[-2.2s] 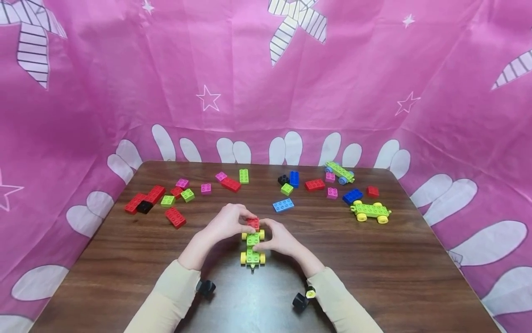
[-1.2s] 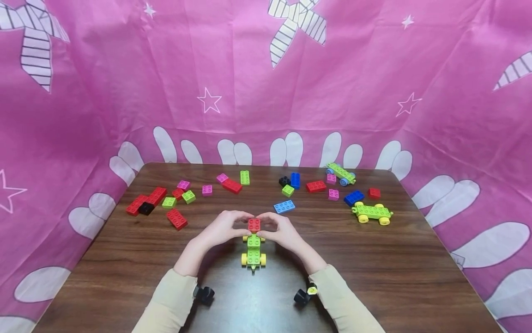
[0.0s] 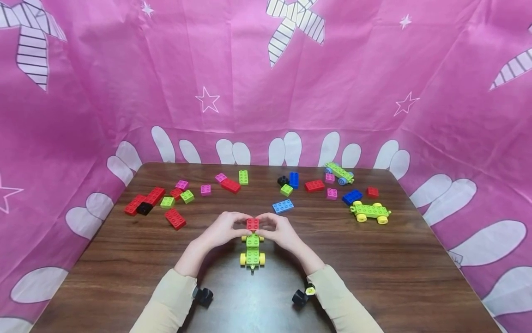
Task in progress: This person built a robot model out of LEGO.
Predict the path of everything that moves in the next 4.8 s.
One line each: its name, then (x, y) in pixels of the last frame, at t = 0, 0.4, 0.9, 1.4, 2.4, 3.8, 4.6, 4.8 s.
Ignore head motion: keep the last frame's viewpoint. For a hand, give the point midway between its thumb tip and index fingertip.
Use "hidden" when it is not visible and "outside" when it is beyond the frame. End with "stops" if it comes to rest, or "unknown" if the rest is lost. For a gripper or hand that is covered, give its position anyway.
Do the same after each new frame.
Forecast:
small red square brick: (253, 224) (252, 224) (244, 218) (224, 204) (213, 197) stops
yellow-wheeled green car base with green bricks: (253, 249) (253, 249) (244, 243) (224, 228) (212, 219) stops
left hand: (258, 229) (257, 227) (248, 221) (227, 207) (214, 197) stops
right hand: (260, 228) (259, 227) (258, 224) (258, 228) (287, 224) (364, 209) (378, 208) (377, 209)

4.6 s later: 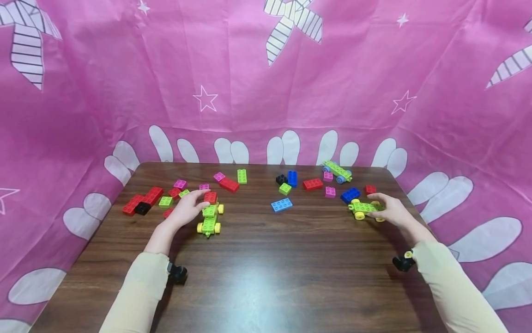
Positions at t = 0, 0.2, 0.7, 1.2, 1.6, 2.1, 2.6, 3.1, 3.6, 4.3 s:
bare green car base with yellow wheels: (367, 209) (367, 209) (366, 209) (366, 209) (357, 201) (327, 198) (297, 208) (281, 225) (279, 234) (277, 238)
left hand: (212, 197) (212, 197) (212, 197) (212, 196) (214, 191) (237, 191) (258, 200) (269, 214) (271, 227) (270, 232)
right hand: (376, 206) (375, 207) (372, 210) (371, 210) (363, 204) (332, 201) (301, 211) (284, 227) (281, 236) (280, 239)

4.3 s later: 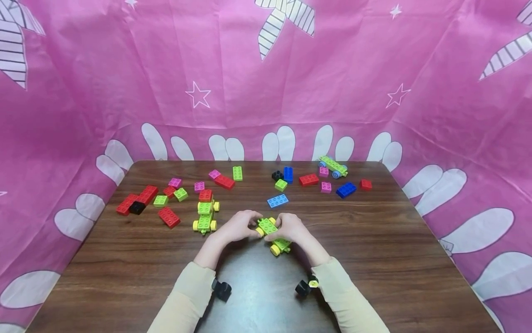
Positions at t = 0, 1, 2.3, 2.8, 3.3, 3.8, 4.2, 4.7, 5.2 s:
left hand: (266, 229) (264, 228) (267, 234) (272, 238) stops
right hand: (276, 236) (281, 224) (278, 232) (278, 235) (278, 235) (279, 233) (299, 209) (335, 188) (334, 184)

